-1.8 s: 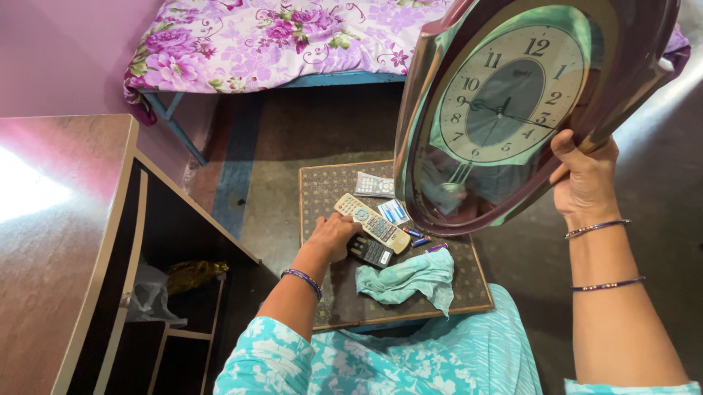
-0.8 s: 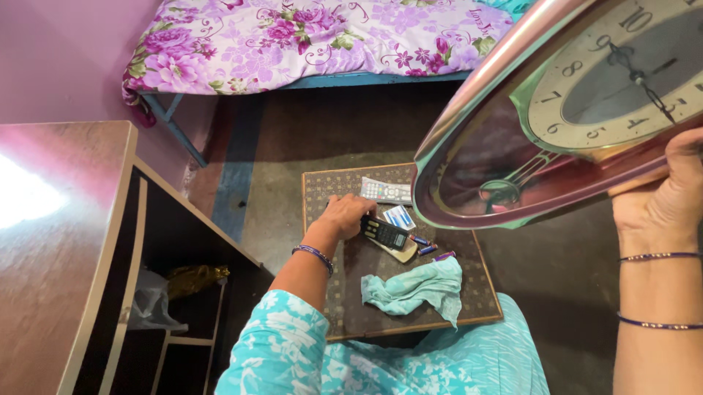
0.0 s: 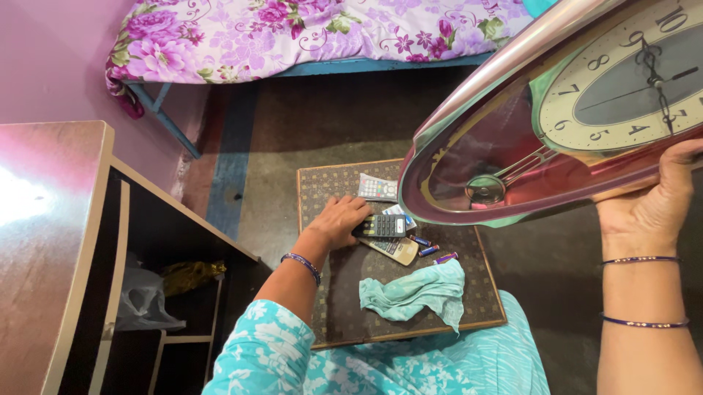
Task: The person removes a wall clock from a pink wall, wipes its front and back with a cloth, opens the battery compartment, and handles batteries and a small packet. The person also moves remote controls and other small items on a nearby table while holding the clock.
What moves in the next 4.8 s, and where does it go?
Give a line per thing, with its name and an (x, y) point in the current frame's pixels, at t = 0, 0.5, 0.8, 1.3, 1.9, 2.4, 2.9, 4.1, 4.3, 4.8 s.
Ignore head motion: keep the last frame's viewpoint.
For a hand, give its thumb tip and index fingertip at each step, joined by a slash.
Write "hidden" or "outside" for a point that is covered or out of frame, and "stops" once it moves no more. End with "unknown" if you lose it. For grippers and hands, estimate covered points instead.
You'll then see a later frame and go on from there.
maroon oval wall clock: (582, 112) (566, 99) (558, 95) (533, 106) (415, 119) (414, 136) (440, 144) (518, 169) stops
black remote control: (377, 226) (345, 219) (355, 246) (290, 208) (46, 151) (33, 179) (30, 205) stops
beige remote control: (392, 247) (356, 252) (337, 334) (337, 334) (337, 334) (337, 334) (337, 334) (352, 256) stops
left hand: (353, 239)/(367, 215) (329, 237)/(332, 209) (339, 258)/(342, 231) (298, 221)/(283, 193) (125, 161)/(67, 147) (98, 170)/(49, 172) (122, 151)/(41, 133) (341, 252)/(347, 220) (343, 265)/(352, 229) (343, 257)/(347, 231)
right hand: (697, 142)/(667, 91) (684, 146)/(645, 99) (676, 158)/(631, 108) (651, 167)/(602, 116) (524, 163)/(489, 120) (501, 178)/(481, 148) (526, 191)/(503, 162) (592, 213)/(573, 193) (587, 214)/(570, 192) (587, 210)/(568, 187)

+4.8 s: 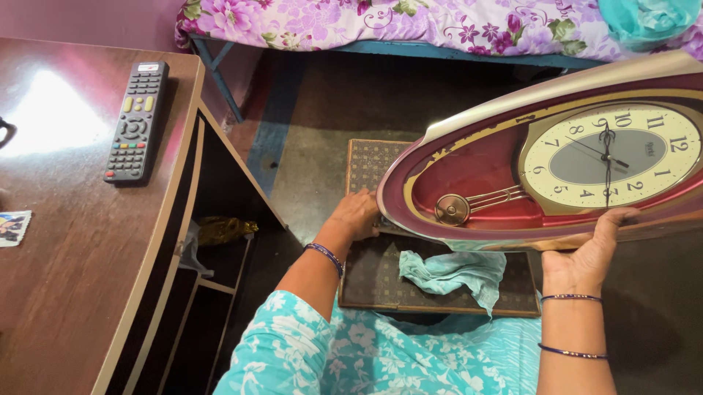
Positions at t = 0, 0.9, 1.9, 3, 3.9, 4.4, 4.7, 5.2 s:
maroon oval wall clock: (566, 162) (556, 134) (476, 111) (538, 141) (568, 174) (570, 177) (574, 174) (559, 161)
beige remote control: (390, 225) (312, 122) (76, 80) (86, 111) stops
plastic-wrapped remote control: hidden hidden hidden hidden hidden hidden (414, 164) (405, 112)
left hand: (375, 231)/(382, 207) (306, 159)/(288, 131) (124, 115)/(94, 113) (330, 134)/(330, 103) (422, 173)/(437, 146) (423, 175)/(425, 174) (411, 172)/(417, 158) (372, 139)/(371, 112)
right hand: (635, 209)/(613, 190) (649, 195)/(617, 167) (571, 160)/(539, 128) (623, 194)/(601, 172) (640, 213)/(612, 196) (640, 216)/(617, 203) (645, 214)/(620, 197) (647, 213)/(614, 182)

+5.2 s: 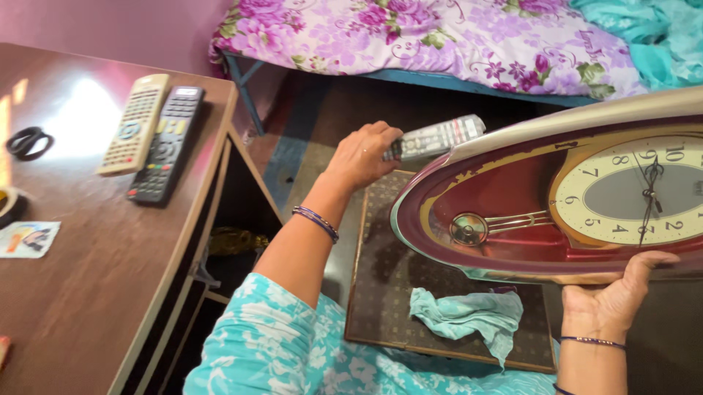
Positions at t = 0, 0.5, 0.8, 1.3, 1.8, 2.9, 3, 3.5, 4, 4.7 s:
maroon oval wall clock: (582, 195) (544, 178) (521, 169) (511, 163) (520, 164) (604, 201) (611, 200) (618, 204) (615, 204) (634, 211)
plastic-wrapped remote control: (432, 139) (321, 74) (182, 40) (121, 90) (114, 90) (103, 112) stops
left hand: (398, 163)/(399, 138) (299, 121)/(282, 77) (188, 96)/(156, 73) (133, 116)/(119, 115) (145, 122)/(131, 122) (393, 203)/(410, 191) (409, 211)/(423, 197) (439, 245)/(457, 235) (425, 249)/(442, 229) (471, 254)/(469, 239)
right hand: (673, 254)/(638, 220) (645, 239)/(618, 202) (624, 226)/(596, 188) (612, 218)/(582, 182) (626, 221)/(604, 191) outside/(677, 220) outside/(683, 224) outside/(685, 235) outside/(678, 231) outside/(698, 243)

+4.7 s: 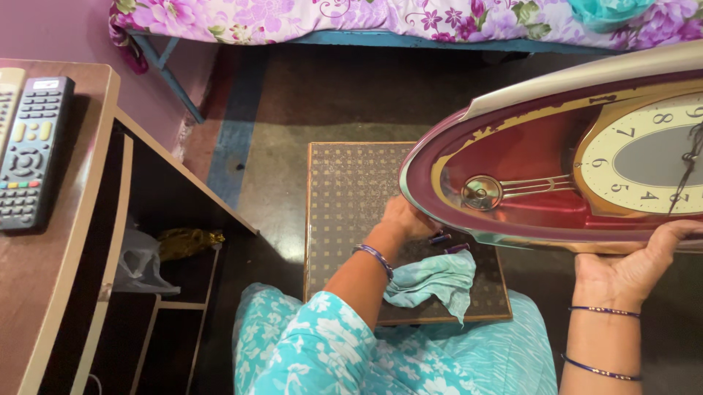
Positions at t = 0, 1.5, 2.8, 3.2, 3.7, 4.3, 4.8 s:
maroon oval wall clock: (593, 159) (574, 154) (571, 148) (571, 148) (573, 150) (563, 135) (501, 88)
bunch of loose batteries: (444, 239) hidden hidden hidden (370, 215) (284, 176) (4, 141)
left hand: (435, 222)/(433, 206) (403, 237)/(406, 224) (400, 234)/(411, 227) (390, 235)/(403, 230) (373, 218)/(379, 207) (300, 172)/(298, 158) (84, 125)/(65, 103)
right hand: (696, 230)/(657, 185) (675, 227)/(639, 186) (681, 223)/(640, 181) (679, 222)/(641, 179) (687, 226)/(646, 182) (697, 224)/(638, 162) (651, 192)/(593, 130)

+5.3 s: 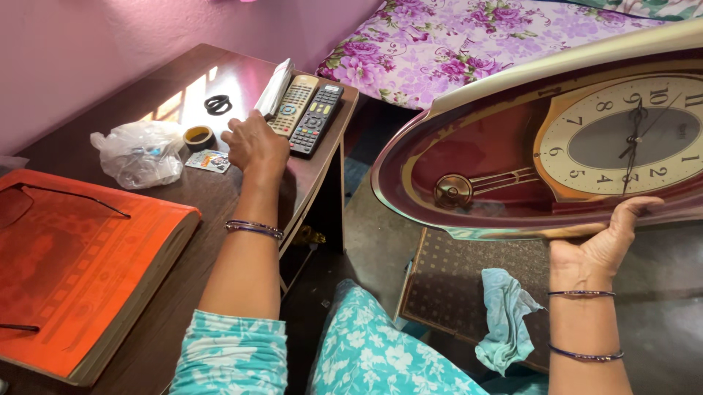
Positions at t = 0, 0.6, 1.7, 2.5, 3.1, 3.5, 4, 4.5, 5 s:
maroon oval wall clock: (566, 143) (582, 164) (593, 191) (576, 184) (620, 169) (625, 149) (584, 145) (585, 144) (569, 138)
bunch of loose batteries: (304, 128) (259, 156) stops
light teal cloth: (505, 318) (505, 318) (505, 318) (505, 318) (505, 318) (505, 318) (505, 318) (505, 318) (484, 317)
left hand: (277, 143)/(261, 126) (336, 123)/(312, 74) (513, 176)/(495, 152) (497, 187)/(496, 140) (504, 189)/(496, 144) (497, 194)/(483, 157) (486, 197)/(469, 168) (475, 205)/(457, 179) (478, 290)/(458, 261)
right hand: (652, 196)/(625, 172) (671, 221)/(641, 195) (630, 239)/(604, 222) (644, 232)/(575, 210) (693, 212)/(631, 193) outside/(678, 168) outside/(682, 144) (659, 125)/outside (628, 121)/(680, 96)

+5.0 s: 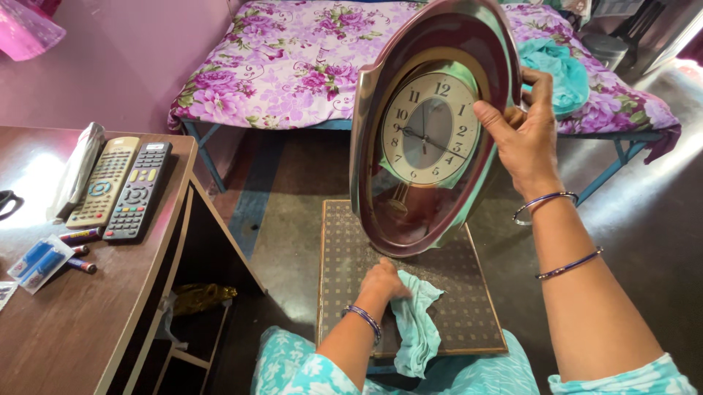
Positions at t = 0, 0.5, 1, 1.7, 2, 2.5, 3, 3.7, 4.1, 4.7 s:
maroon oval wall clock: (434, 132) (445, 142) (427, 145) (426, 148) (422, 148) (435, 140) (438, 137) (435, 138) (416, 137) (412, 136)
light teal cloth: (415, 320) (420, 150) (419, 99) (487, 113) (380, 102) (466, 53) (449, 211) (442, 322) (436, 322) (484, 180)
left hand: (407, 290)/(384, 265) (404, 126)/(398, 98) outside/(405, 16) (455, 131)/(508, 111) (379, 127)/(346, 99) (453, 98)/(437, 48) (460, 213)/(452, 187) (498, 56)/(515, 23) (455, 44)/(476, 17) (457, 44)/(479, 19)
right hand: (477, 106)/(511, 74) (479, 115)/(514, 87) (461, 128)/(492, 70) (482, 141)/(509, 77) (459, 131)/(488, 70) (476, 128)/(511, 65) (481, 134)/(511, 66) (467, 181)/(491, 173) (422, 323)/(410, 301) (488, 161)/(501, 133)

